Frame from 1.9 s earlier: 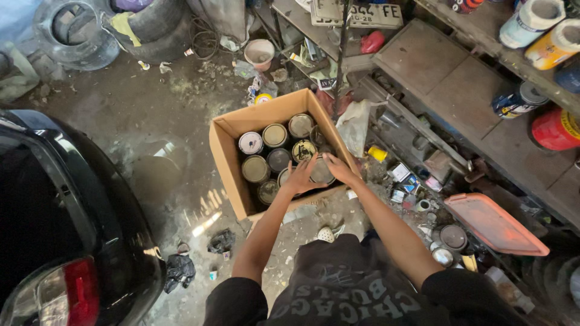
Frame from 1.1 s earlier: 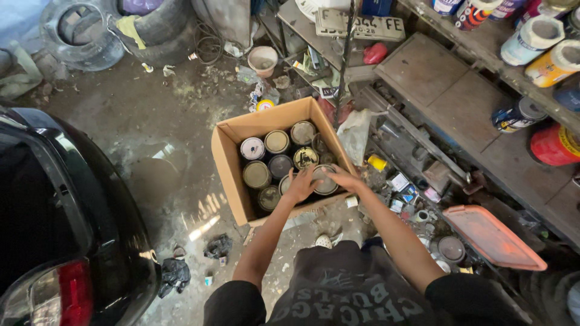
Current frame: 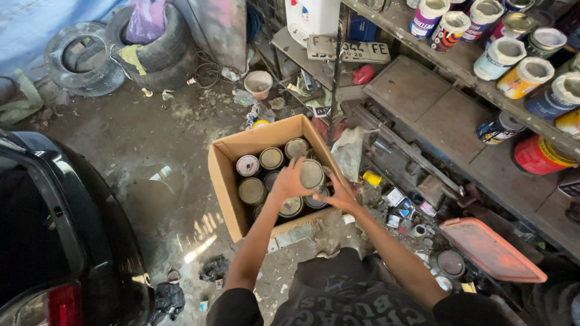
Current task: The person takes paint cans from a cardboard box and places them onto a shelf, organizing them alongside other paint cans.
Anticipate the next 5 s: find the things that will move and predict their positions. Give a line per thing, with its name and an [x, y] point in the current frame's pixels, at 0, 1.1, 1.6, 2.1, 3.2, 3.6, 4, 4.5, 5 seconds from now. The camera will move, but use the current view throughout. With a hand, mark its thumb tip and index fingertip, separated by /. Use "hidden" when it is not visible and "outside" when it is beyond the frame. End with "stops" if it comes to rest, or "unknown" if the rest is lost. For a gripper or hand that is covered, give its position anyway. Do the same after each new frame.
large silver paint can with grey lid: [311, 177] [417, 90] outside outside outside outside outside outside outside
left hand: [313, 193]/[302, 156] [416, 124]/[401, 75] outside outside outside outside outside outside outside
right hand: [314, 198]/[324, 167] [394, 121]/[450, 79] outside outside outside outside outside outside outside

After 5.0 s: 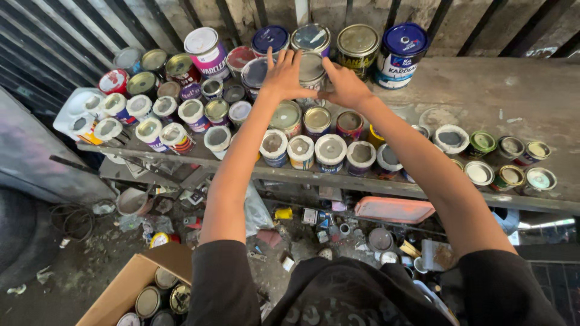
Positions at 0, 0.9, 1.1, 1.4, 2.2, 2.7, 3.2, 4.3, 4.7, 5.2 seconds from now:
large silver paint can with grey lid: [309, 75] [312, 82] [311, 86] [313, 86] [313, 79] [305, 87] [303, 86] [289, 104] [297, 153] [297, 153]
left hand: [315, 98]/[297, 50] [307, 100]/[299, 47] [302, 103]/[310, 50] [294, 99]/[317, 58] [307, 103]/[309, 62] [297, 108]/[309, 65] [306, 107]/[296, 62] [301, 111]/[286, 79] [230, 143]/[212, 127] [138, 288]/[135, 284]
right hand: [319, 97]/[324, 62] [318, 103]/[321, 50] [314, 111]/[330, 55] [316, 107]/[322, 63] [316, 101]/[325, 49] [304, 106]/[323, 57] [309, 103]/[319, 62] [299, 118]/[312, 76] [243, 161]/[234, 127] [152, 284]/[140, 274]

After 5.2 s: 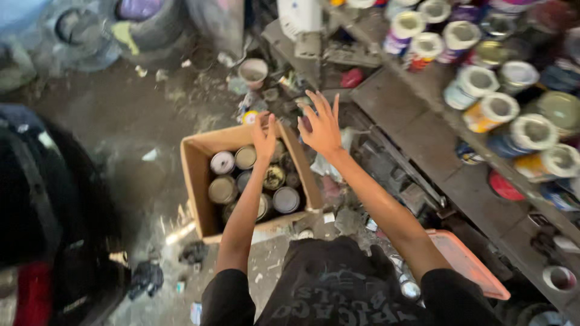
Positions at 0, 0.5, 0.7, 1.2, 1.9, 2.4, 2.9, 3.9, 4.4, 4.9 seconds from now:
large dark green paint can with stained cream lid: [259, 207] [259, 207] [259, 207] [246, 200] [233, 132] [276, 96] [471, 57] outside outside outside
left hand: [272, 118]/[269, 114] [245, 162]/[238, 157] [251, 171]/[242, 163] [254, 214]/[243, 184] [217, 131]/[222, 125] [256, 93]/[272, 90] [436, 34]/[444, 32] outside outside outside
right hand: [300, 120]/[300, 105] [257, 172]/[255, 156] [255, 180]/[252, 164] [261, 198]/[254, 186] [233, 154]/[239, 118] [272, 122]/[290, 80] [436, 93]/[505, 37] outside outside outside

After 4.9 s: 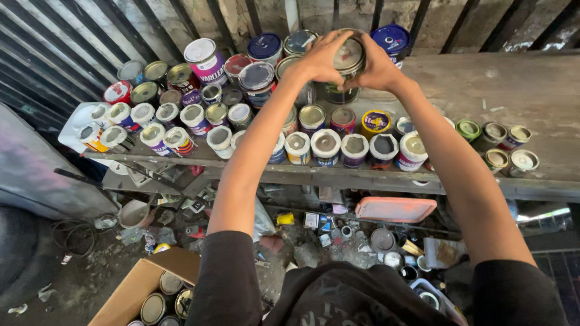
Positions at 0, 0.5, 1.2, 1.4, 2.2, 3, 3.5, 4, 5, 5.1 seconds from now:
left hand: [339, 85]/[349, 30] [342, 96]/[347, 43] [344, 95]/[341, 48] [343, 94]/[338, 50] [342, 95]/[338, 49] [276, 125]/[259, 92] [161, 203]/[132, 186] outside outside outside
right hand: [342, 91]/[349, 32] [346, 101]/[353, 48] [348, 100]/[356, 46] [346, 98]/[355, 46] [350, 100]/[354, 47] [299, 121]/[294, 96] [179, 226]/[161, 210] [128, 312]/[117, 295] outside outside

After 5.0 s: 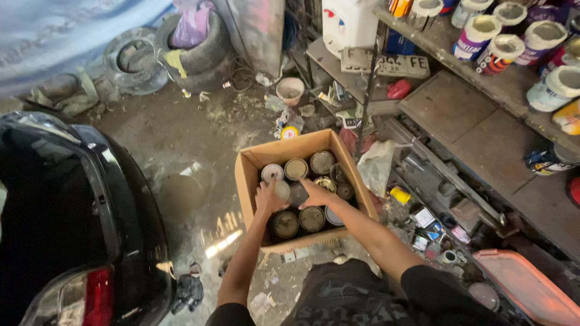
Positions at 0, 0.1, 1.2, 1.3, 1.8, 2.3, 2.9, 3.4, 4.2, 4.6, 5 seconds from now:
small paint can with tan lid: [279, 192] [282, 189] outside outside outside outside outside outside outside outside outside
left hand: [289, 200]/[274, 175] [291, 195]/[275, 172] outside outside outside outside outside outside outside outside outside
right hand: [299, 208]/[297, 175] [296, 208]/[297, 172] outside outside outside outside outside outside outside outside outside

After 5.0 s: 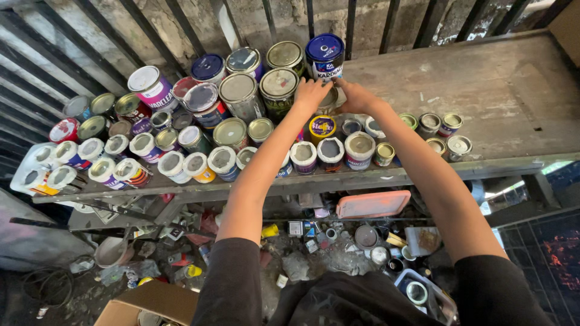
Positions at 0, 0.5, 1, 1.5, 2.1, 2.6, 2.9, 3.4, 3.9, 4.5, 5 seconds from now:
left hand: [316, 98]/[330, 82] [312, 104]/[324, 97] [280, 134]/[285, 115] [119, 240]/[98, 231] outside outside outside outside outside outside outside
right hand: [333, 114]/[332, 77] [334, 111]/[339, 79] [282, 130]/[284, 107] [127, 241]/[134, 210] outside outside outside outside outside outside outside

